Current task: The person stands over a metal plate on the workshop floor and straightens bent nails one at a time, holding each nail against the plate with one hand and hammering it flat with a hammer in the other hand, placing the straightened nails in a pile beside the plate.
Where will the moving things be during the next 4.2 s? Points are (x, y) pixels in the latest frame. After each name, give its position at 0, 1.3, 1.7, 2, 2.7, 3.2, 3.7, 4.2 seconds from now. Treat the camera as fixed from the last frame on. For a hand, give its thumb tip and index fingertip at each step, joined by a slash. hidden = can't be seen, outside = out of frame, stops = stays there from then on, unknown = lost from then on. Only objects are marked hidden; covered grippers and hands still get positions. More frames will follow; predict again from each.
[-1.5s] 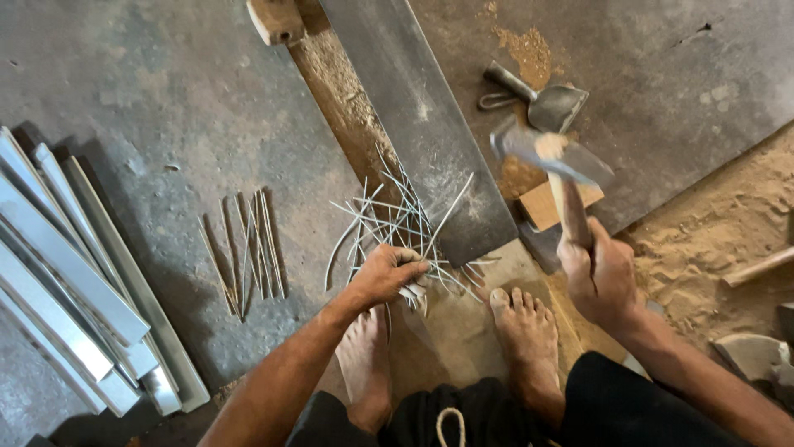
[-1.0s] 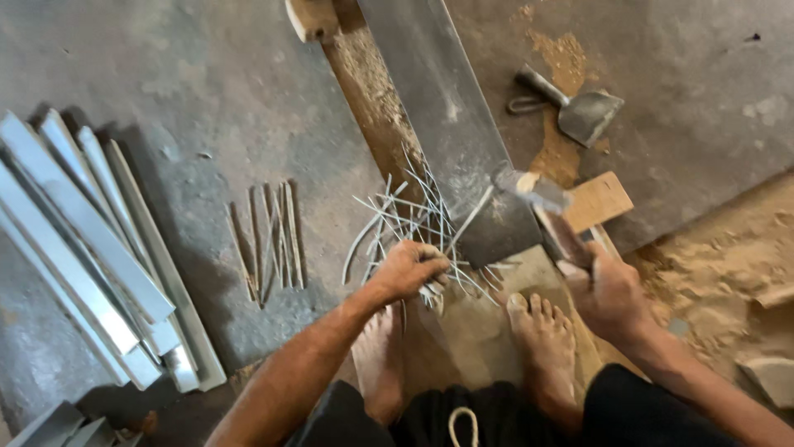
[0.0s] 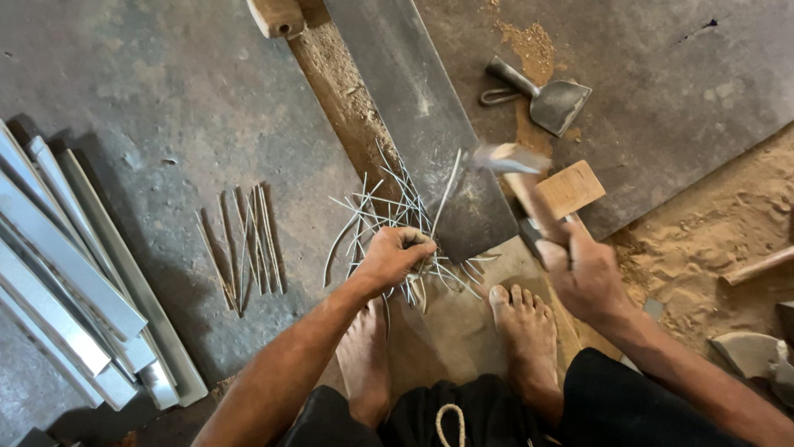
wooden-handled metal hammer: (528, 194) (544, 179) (509, 190) (509, 208) (483, 231) (508, 203) (513, 188) (524, 166)
long thin steel nail: (445, 196) (440, 200) (441, 198) (445, 183) (452, 181) (447, 192) stops
right hand: (548, 246)/(548, 246) (539, 214)/(543, 222) (535, 226)/(539, 227) (533, 240)/(540, 240) (524, 264)/(539, 260) (532, 246)/(543, 244) (540, 220)/(549, 221) (540, 213)/(550, 214)

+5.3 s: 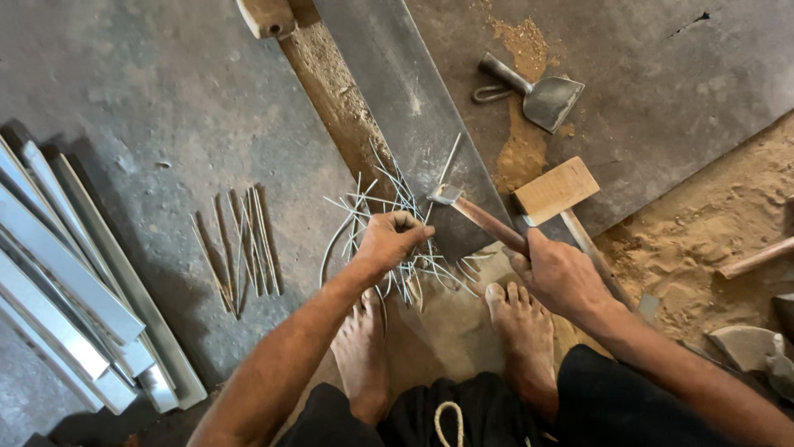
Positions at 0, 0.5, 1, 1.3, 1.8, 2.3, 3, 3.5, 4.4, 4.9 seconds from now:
wooden-handled metal hammer: (480, 219) (492, 233) (486, 212) (510, 202) (517, 217) (517, 215) (512, 220) (540, 204) (574, 214) (497, 214)
long thin steel nail: hidden hidden hidden hidden hidden (371, 225) (355, 231) (422, 192) (421, 208) (415, 214)
left hand: (430, 231)/(423, 239) (423, 223)/(423, 226) (419, 221)/(421, 224) (351, 237)/(352, 232) (307, 259)/(306, 261) (356, 243)/(351, 241) (320, 207)/(318, 198) (369, 240)/(371, 237) (370, 249)/(365, 250) (372, 247)/(366, 249)
right hand: (514, 257)/(534, 252) (517, 257)/(532, 252) (516, 247)/(532, 239) (524, 242)/(538, 239) (528, 255)/(543, 254) (531, 256)/(548, 254) (525, 257)/(544, 256) (553, 248)/(558, 251) (571, 248)/(570, 247) (536, 251)/(549, 250)

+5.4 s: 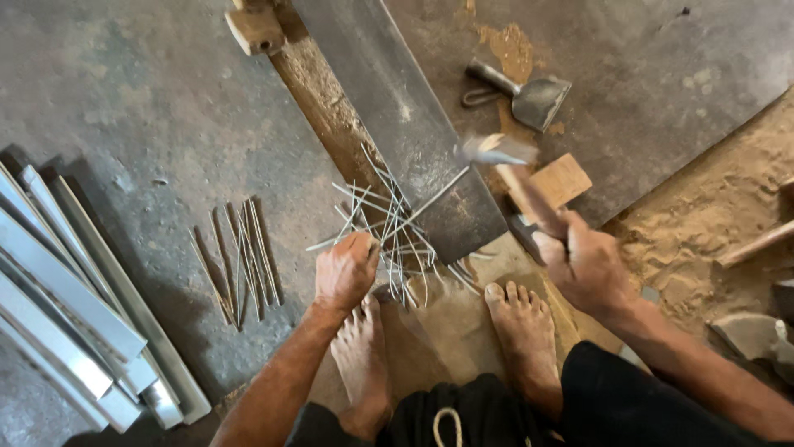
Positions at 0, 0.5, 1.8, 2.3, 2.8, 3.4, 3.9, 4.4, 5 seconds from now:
wooden-handled metal hammer: (524, 191) (482, 219) (524, 184) (484, 188) (486, 165) (490, 171) (478, 207) (500, 188) (474, 168)
long thin steel nail: (427, 205) (435, 194) (430, 201) (425, 213) (425, 200) (424, 193) (430, 178) (426, 185) (421, 205)
left hand: (378, 246)/(372, 250) (393, 236)/(387, 240) (420, 261)/(413, 266) (422, 264)/(419, 271) (419, 264)/(418, 271) (419, 248)/(420, 254) (425, 237)/(426, 243) (421, 244)/(423, 249) (415, 255)/(418, 261)
right hand: (541, 235)/(545, 233) (524, 253)/(528, 242) (532, 225)/(535, 222) (512, 222)/(525, 225) (502, 207)/(512, 206) (509, 213)/(524, 209) (513, 239)/(525, 223) (520, 229)/(530, 225) (501, 206)/(522, 209)

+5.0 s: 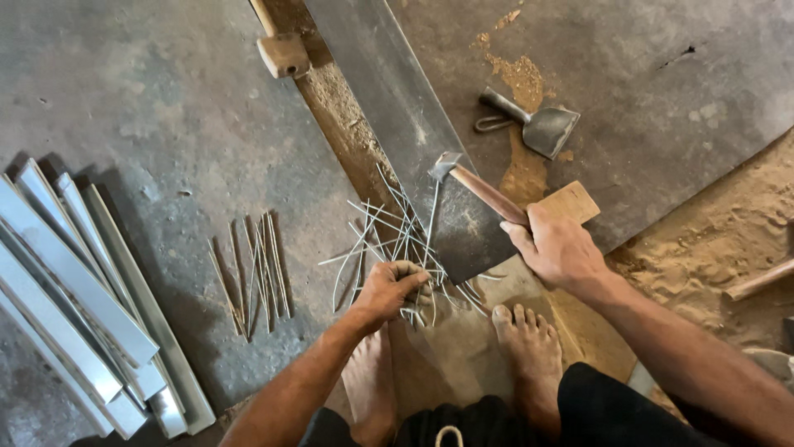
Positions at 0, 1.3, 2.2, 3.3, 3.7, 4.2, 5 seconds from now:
wooden-handled metal hammer: (484, 192) (510, 226) (513, 239) (513, 187) (519, 183) (511, 232) (510, 236)
long thin steel nail: (431, 226) (421, 209) (440, 200) (439, 217) (440, 226) (259, 261) hidden
left hand: (424, 274)/(427, 280) (404, 208)/(408, 203) (437, 265)/(435, 269) (438, 284)/(433, 291) (436, 293)/(430, 299) (289, 299)/(280, 299) (323, 289)/(323, 298)
right hand: (508, 230)/(530, 233) (529, 268)/(542, 266) (533, 276)/(540, 281) (517, 224)/(529, 224) (523, 224)/(532, 234) (527, 275)/(543, 274) (529, 273)/(545, 271)

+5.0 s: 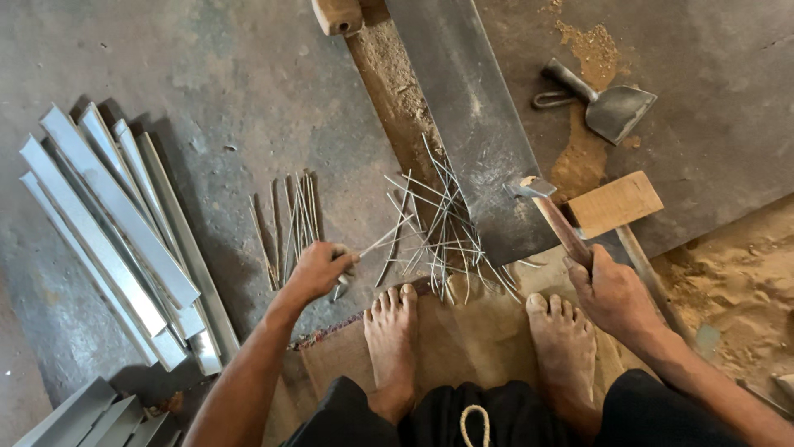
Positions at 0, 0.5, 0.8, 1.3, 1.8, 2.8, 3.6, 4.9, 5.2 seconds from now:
wooden-handled metal hammer: (557, 223) (605, 198) (601, 206) (570, 195) (544, 215) (558, 199) (557, 172) (571, 189) (608, 212)
long thin steel nail: (383, 237) (470, 203) (474, 202) (484, 194) (488, 190) (490, 188) (519, 252) (491, 207) (487, 212)
left hand: (356, 256)/(355, 265) (431, 237)/(432, 232) (430, 232)/(432, 229) (439, 225)/(440, 221) (455, 213)/(455, 212) (449, 213)/(451, 222) (461, 240)/(482, 231) (459, 251)/(460, 254) (451, 251)/(446, 251)
right hand: (572, 265)/(590, 264) (614, 253)/(623, 246) (597, 246)/(607, 249) (592, 245)/(607, 242) (580, 256)/(593, 246) (584, 243)/(597, 244) (545, 255)/(552, 254) (593, 239)/(597, 248) (606, 240)/(605, 252)

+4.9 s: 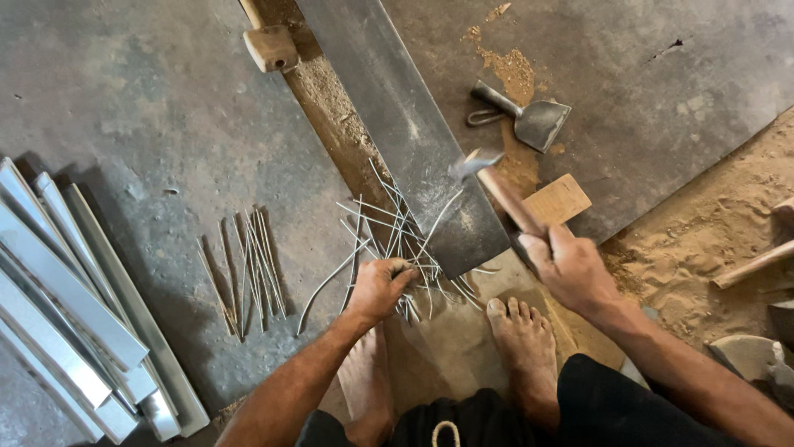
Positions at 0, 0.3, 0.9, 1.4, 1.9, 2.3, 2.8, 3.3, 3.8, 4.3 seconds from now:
wooden-handled metal hammer: (506, 199) (539, 217) (504, 208) (489, 224) (497, 212) (501, 216) (515, 232) (495, 199) (524, 168) (486, 184)
long thin steel nail: (435, 223) (432, 229) (431, 225) (429, 226) (432, 220) (441, 205) (434, 218) stops
left hand: (414, 269)/(415, 272) (405, 269)/(401, 270) (407, 269)/(402, 271) (410, 266)/(412, 269) (414, 257)/(415, 260) (423, 249)/(419, 247) (424, 256)/(421, 258) (424, 263)/(426, 267) stops
right hand: (531, 242)/(537, 250) (541, 242)/(543, 253) (530, 250)/(543, 245) (527, 257)/(536, 250) (526, 258)/(536, 255) (528, 258)/(538, 261) (527, 258)/(538, 249) (520, 237)/(533, 236) (530, 220)/(538, 230) (517, 216)/(525, 218)

